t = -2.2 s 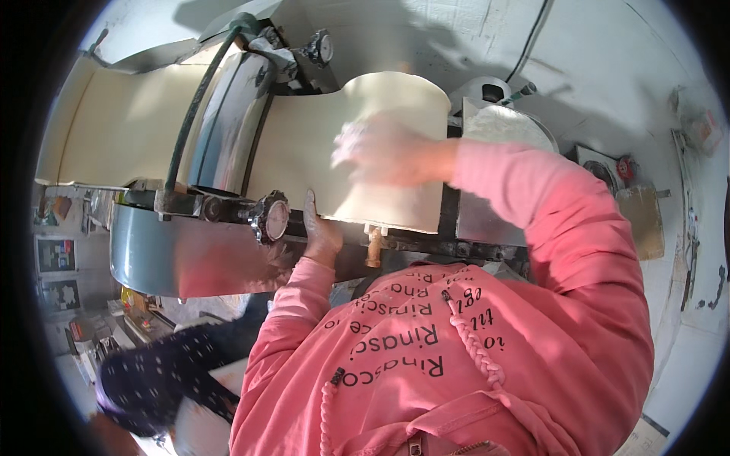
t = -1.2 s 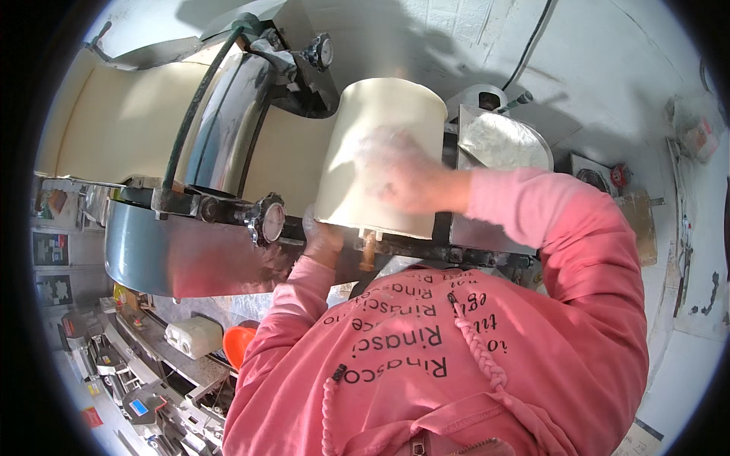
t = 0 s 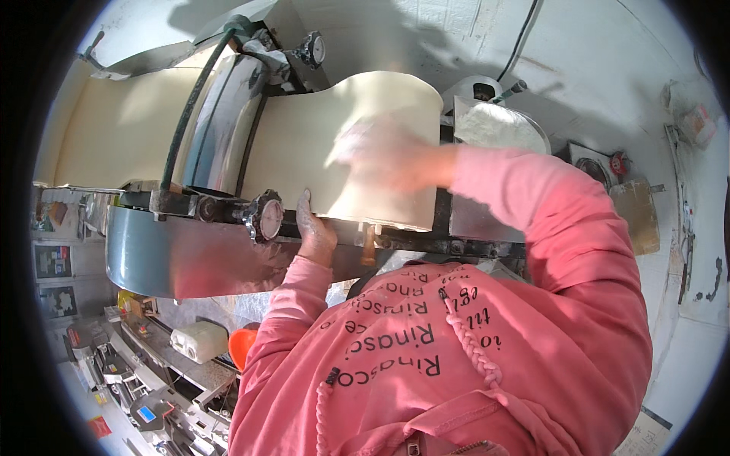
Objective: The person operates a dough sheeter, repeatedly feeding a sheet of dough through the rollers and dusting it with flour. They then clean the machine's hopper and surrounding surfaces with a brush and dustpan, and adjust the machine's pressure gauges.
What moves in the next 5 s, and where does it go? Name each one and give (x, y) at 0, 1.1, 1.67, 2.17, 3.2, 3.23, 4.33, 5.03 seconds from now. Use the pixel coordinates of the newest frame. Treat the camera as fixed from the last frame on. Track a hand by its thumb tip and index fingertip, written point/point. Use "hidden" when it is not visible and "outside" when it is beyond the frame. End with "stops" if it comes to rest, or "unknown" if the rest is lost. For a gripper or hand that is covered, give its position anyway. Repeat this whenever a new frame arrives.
long pale dough sheet: (342, 171) (350, 164) (344, 164) (331, 166) (360, 155) (359, 156) (346, 158) (357, 154)
right hand: (359, 177)/(345, 155) (344, 131)/(350, 120) (337, 139)/(346, 128) (336, 182)/(342, 166) (475, 126)/(470, 120) (471, 123)/(468, 119) (333, 123)/(344, 108) (498, 145)/(488, 133)

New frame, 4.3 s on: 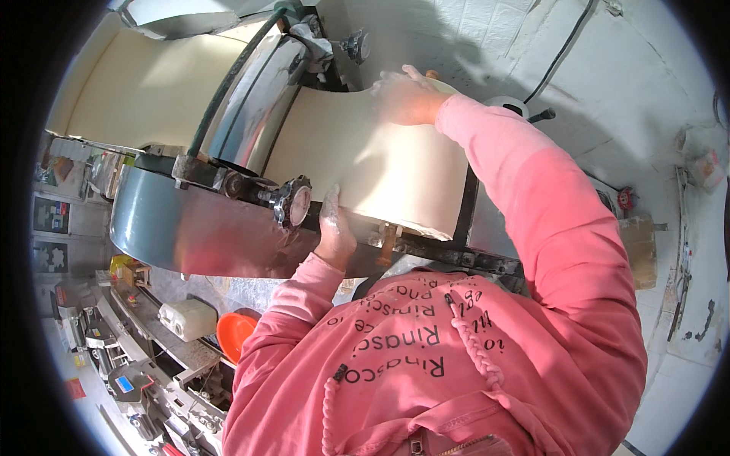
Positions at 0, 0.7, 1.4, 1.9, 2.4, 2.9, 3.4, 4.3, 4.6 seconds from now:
long pale dough sheet: (374, 157) (384, 155) (384, 127) (381, 141) (376, 175) (380, 170) (391, 159) (360, 145) (355, 161)
left hand: (329, 186)/(340, 177) (329, 186)/(340, 178) (349, 189)/(362, 183) (325, 186)/(342, 178) (309, 184)/(323, 171) (319, 189)/(331, 179) (326, 188)/(339, 178) (330, 188)/(342, 180) (317, 192)/(328, 182)
right hand: (368, 120)/(379, 108) (520, 167)/(512, 153) (370, 169)/(371, 149) (340, 211)/(348, 199) (350, 159)/(364, 146) (363, 142)/(374, 125) (513, 120)/(513, 118) (377, 175)/(371, 151) (362, 173)/(375, 163)

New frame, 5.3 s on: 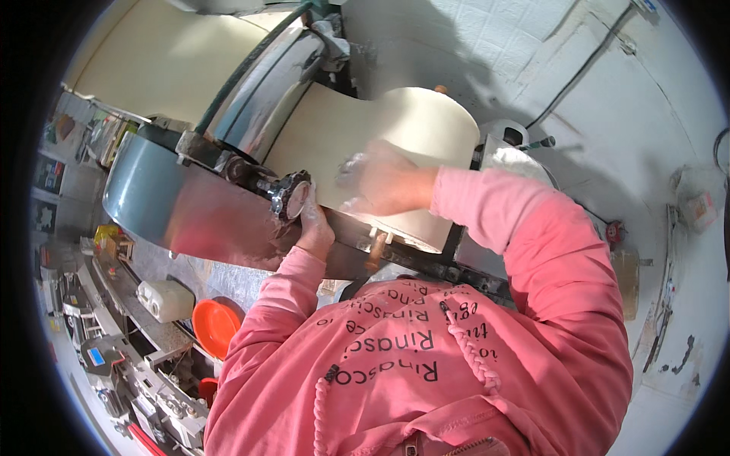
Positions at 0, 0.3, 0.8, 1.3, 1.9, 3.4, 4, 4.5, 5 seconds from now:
long pale dough sheet: (371, 139) (381, 160) (386, 161) (381, 167) (383, 170) (388, 180) (370, 146) (389, 164) (385, 168)
left hand: (313, 180)/(323, 175) (329, 186)/(338, 182) (321, 191)/(332, 186) (328, 187)/(339, 182) (332, 186)/(344, 182) (333, 188)/(343, 189) (328, 190)/(345, 184) stops
right hand: (356, 196)/(356, 180) (512, 146)/(513, 142) (518, 159)/(514, 155) (374, 140)/(385, 129) (373, 148)/(379, 136) (366, 164)/(371, 147) (371, 201)/(366, 169) (516, 186)/(519, 176) (514, 166)/(508, 162)

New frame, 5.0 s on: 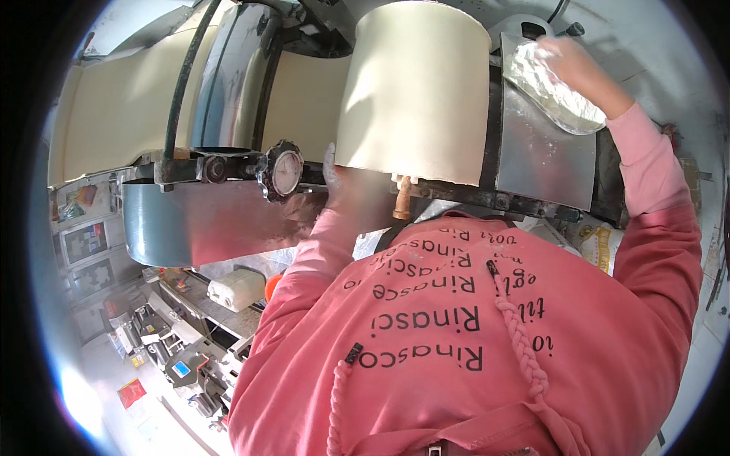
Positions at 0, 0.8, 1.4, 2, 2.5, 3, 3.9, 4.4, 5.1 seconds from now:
long pale dough sheet: (394, 100) (398, 68) (385, 108) (397, 58) (394, 92) (369, 63) (374, 105) (376, 70) (392, 95)
left hand: (337, 143)/(357, 129) (330, 141)/(345, 127) (315, 146)/(329, 133) (327, 140)/(348, 122) (321, 144)/(335, 131) (346, 135)/(365, 117) (339, 140)/(353, 130) stops
right hand: (543, 64)/(535, 60) (346, 184)/(355, 155) (346, 81)/(368, 66) (411, 126)/(400, 94) (554, 77)/(549, 72) (373, 120)/(364, 90) (371, 99)/(371, 72) (388, 130)/(372, 103) (533, 62)/(529, 56)

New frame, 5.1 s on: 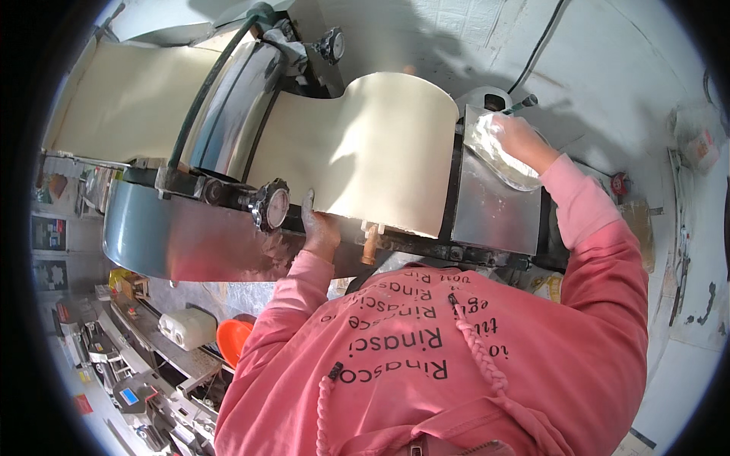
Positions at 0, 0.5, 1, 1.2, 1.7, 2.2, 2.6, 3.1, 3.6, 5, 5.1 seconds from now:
long pale dough sheet: (365, 154) (353, 162) (342, 159) (349, 156) (365, 154) (362, 154) (372, 158) (374, 157) (376, 148) (369, 156) (368, 156)
left hand: (310, 191)/(323, 183) (305, 190)/(317, 180) (315, 191)/(326, 183) (308, 190)/(319, 182) (314, 191)/(321, 184) (362, 201)/(362, 192) (362, 209)/(363, 189) (360, 166)/(354, 144) (395, 140)/(391, 115) (371, 122)/(373, 101) (369, 121)/(374, 100)
right hand: (489, 131)/(487, 126) (344, 130)/(356, 116) (352, 167)/(353, 151) (356, 143)/(348, 122) (511, 150)/(509, 141) (406, 181)/(404, 176) (394, 102)/(395, 101) (396, 107)/(396, 109) (385, 104)/(391, 103) (386, 110)/(384, 108) (385, 110)/(382, 108)

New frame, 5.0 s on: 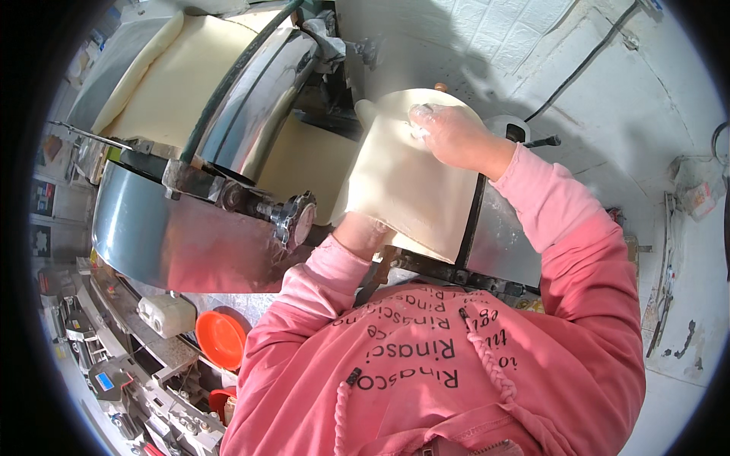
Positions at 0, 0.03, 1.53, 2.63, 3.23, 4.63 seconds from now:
long pale dough sheet: (401, 177) (401, 178) (406, 170) (387, 171) (405, 157) (394, 177)
left hand: (411, 143)/(413, 120) (409, 142)/(415, 119) (397, 225)/(402, 215) (363, 208)/(376, 212) (374, 210)/(381, 207) (338, 236)/(364, 230)
right hand: (423, 130)/(420, 127) (422, 130)/(419, 128) (424, 217)/(427, 209) (411, 182)/(413, 180) (398, 207)/(395, 193) (363, 277)/(354, 264)

